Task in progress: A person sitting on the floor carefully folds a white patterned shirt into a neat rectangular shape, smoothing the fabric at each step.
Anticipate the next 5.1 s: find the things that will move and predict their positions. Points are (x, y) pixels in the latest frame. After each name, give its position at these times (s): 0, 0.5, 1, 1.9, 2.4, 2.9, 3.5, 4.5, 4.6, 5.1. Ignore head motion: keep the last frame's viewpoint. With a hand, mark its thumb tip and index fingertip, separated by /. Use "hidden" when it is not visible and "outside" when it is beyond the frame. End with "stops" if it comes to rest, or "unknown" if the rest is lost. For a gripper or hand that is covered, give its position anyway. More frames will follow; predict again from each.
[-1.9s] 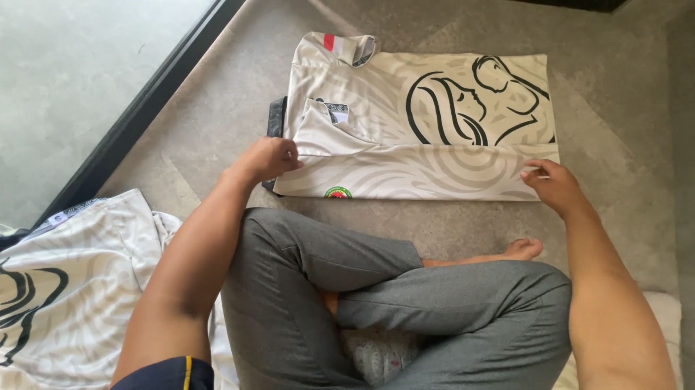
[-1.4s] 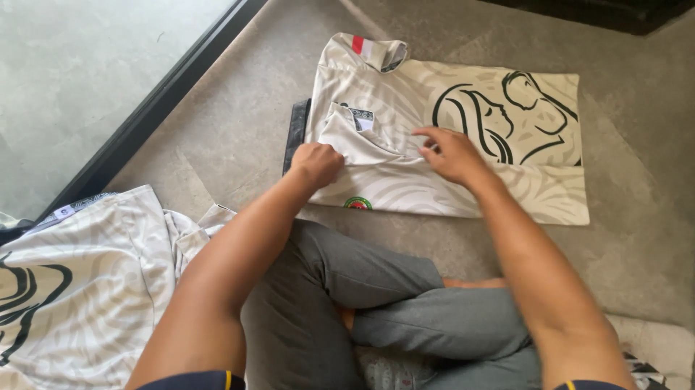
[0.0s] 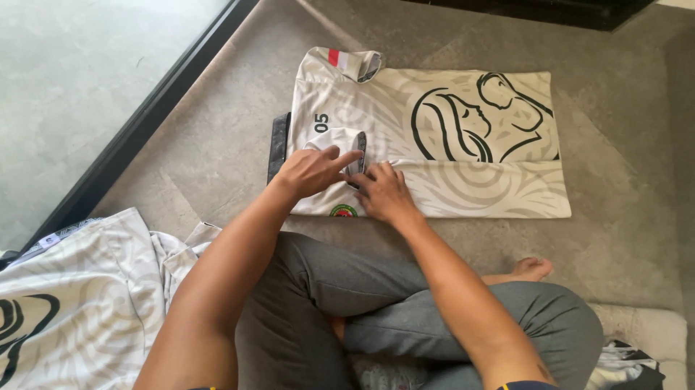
white patterned shirt: (421, 143) (424, 143) (426, 145) (424, 145) (427, 144) (431, 143) (432, 146) stops
left hand: (344, 174)/(354, 153) (340, 175)/(326, 169) (332, 185)/(320, 163) (325, 205)/(314, 194) (317, 170)/(309, 147) (310, 162)/(308, 145) (323, 164)/(319, 142) (320, 204)/(321, 191) stops
right hand: (357, 195)/(353, 182) (362, 181)/(370, 180) (374, 194)/(381, 172) (381, 197)/(381, 193) (389, 175)/(406, 156) (393, 172)/(394, 163) (389, 171)/(395, 165) unknown

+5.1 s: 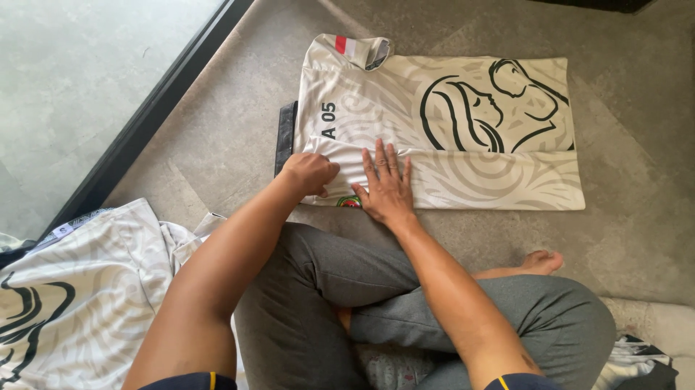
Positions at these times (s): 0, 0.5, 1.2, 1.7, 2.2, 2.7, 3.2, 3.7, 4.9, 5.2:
white patterned shirt: (434, 133) (435, 131) (431, 130) (437, 138) (431, 139) (429, 141) (421, 154) (417, 161) (413, 132) (416, 150)
left hand: (323, 197)/(324, 180) (318, 172)/(310, 148) (314, 175)/(307, 146) (305, 168)/(268, 164) (295, 188)/(266, 179) (293, 201)/(276, 182) (280, 212)/(263, 184) (281, 171)/(254, 162) (312, 17)/(316, 5) (281, 41)/(280, 31)
right hand: (353, 184)/(365, 150) (344, 189)/(352, 155) (346, 184)/(356, 154) (501, 177)/(506, 161) (561, 205)/(587, 191) (566, 203)/(584, 201) (582, 220)/(582, 219) (567, 201)/(588, 195) (551, 48)/(543, 39) (575, 91)/(566, 85)

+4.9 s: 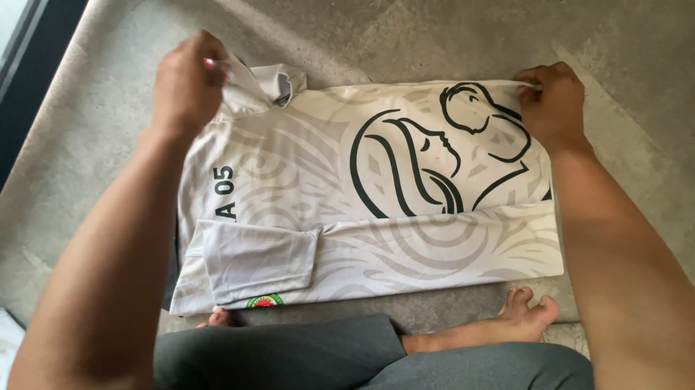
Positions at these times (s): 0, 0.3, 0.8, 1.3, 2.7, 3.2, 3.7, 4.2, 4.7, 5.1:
white patterned shirt: (369, 197) (371, 228) (366, 283) (378, 285) (377, 274) (376, 277) (369, 273) stops
left hand: (218, 73)/(220, 59) (166, 119)/(161, 107) (218, 274)/(218, 278) (240, 290)/(224, 289) (215, 281)/(190, 263) (217, 233)/(203, 216) (176, 222)/(176, 215) (176, 230)/(190, 216) (191, 223)/(184, 219) (179, 213)/(177, 204)
right hand: (529, 92)/(519, 81) (561, 146)/(550, 137) (531, 257)/(527, 249) (525, 299)/(523, 282) (542, 269)/(538, 257) (538, 248)/(538, 227) (542, 235)/(541, 220) (546, 238)/(542, 225) (550, 231)/(550, 226) (554, 233)/(572, 223)

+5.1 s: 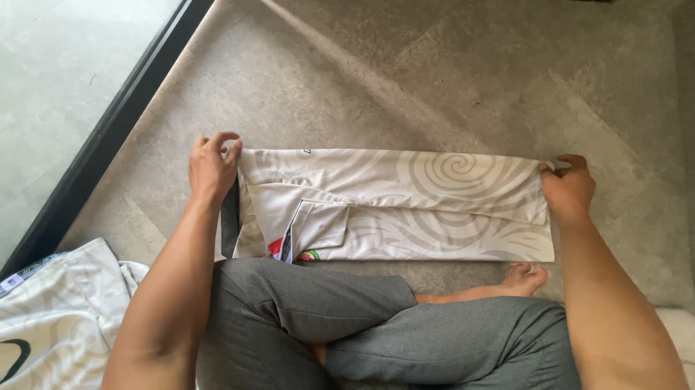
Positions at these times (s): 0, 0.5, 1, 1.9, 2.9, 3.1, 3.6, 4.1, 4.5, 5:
white patterned shirt: (389, 205) (393, 211) (376, 216) (380, 212) (379, 213) (379, 212) (381, 214) (383, 216) (393, 222) (400, 237)
left hand: (239, 144)/(235, 139) (285, 179)/(273, 169) (309, 240)/(305, 224) (288, 222)/(276, 212) (288, 221)/(276, 213) (289, 222)/(275, 214) (289, 226)/(276, 217) (313, 252)/(301, 243) (256, 221)/(249, 222) (275, 266)/(270, 266)
right hand: (546, 169)/(561, 161) (530, 186)/(555, 165) (515, 215)/(527, 202) (524, 202)/(541, 190) (532, 198)/(521, 184) (535, 197)/(523, 174) (525, 202)/(529, 175) (490, 218)/(490, 207) (442, 237)/(435, 206) (354, 286)/(347, 268)

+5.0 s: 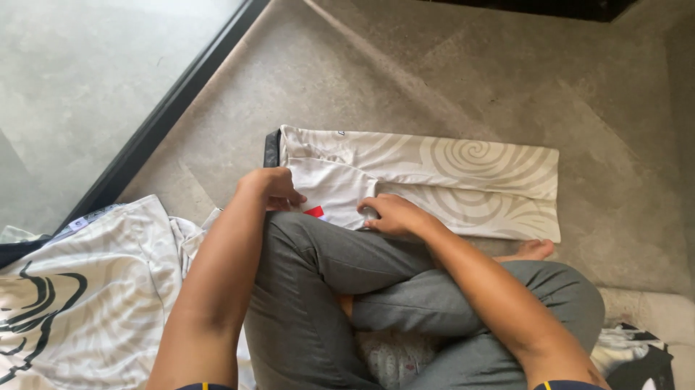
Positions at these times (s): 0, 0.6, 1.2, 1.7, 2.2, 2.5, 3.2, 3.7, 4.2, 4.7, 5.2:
white patterned shirt: (413, 186) (405, 181) (410, 181) (411, 178) (411, 176) (411, 176) (410, 174) (412, 173) (414, 175) (402, 174) (401, 175)
left hand: (296, 205)/(290, 205) (287, 200)/(286, 197) (338, 198)/(332, 181) (336, 176)/(331, 175) (328, 197)/(321, 173) (304, 171)/(308, 161) (305, 168)/(294, 144) (294, 149)/(289, 136) (298, 142)/(290, 141) (294, 145)/(280, 128) (270, 134)/(267, 131)
right hand: (367, 226)/(361, 212) (374, 213)/(366, 207) (364, 178)/(370, 178) (366, 175)/(370, 173) (369, 172)/(371, 173) (369, 158)/(371, 163) (363, 160)/(357, 147) (353, 161)/(353, 137) (354, 158)/(358, 141) (420, 153)/(423, 116) (523, 167)/(539, 154)

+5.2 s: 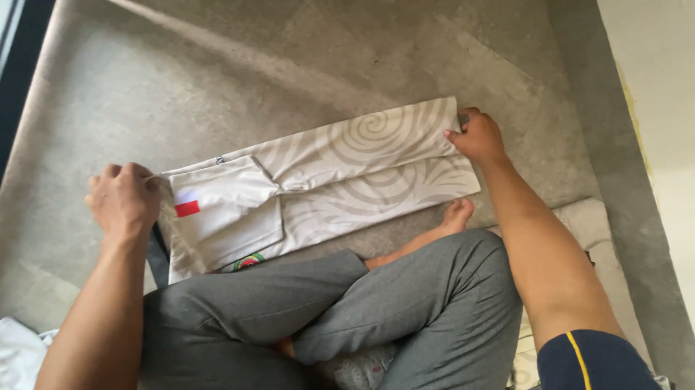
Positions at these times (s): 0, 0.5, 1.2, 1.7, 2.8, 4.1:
white patterned shirt: (320, 184) (329, 188) (328, 198) (267, 187) (283, 192) (246, 201)
left hand: (151, 183)/(147, 179) (167, 178)/(152, 166) (266, 224)/(265, 208) (196, 206)/(195, 195) (245, 208)/(236, 186) (357, 169)/(344, 158)
right hand: (450, 136)/(464, 117) (459, 143)/(472, 126) (468, 173)/(461, 174) (429, 160)/(436, 154) (423, 167)/(432, 159) (374, 182)/(368, 145)

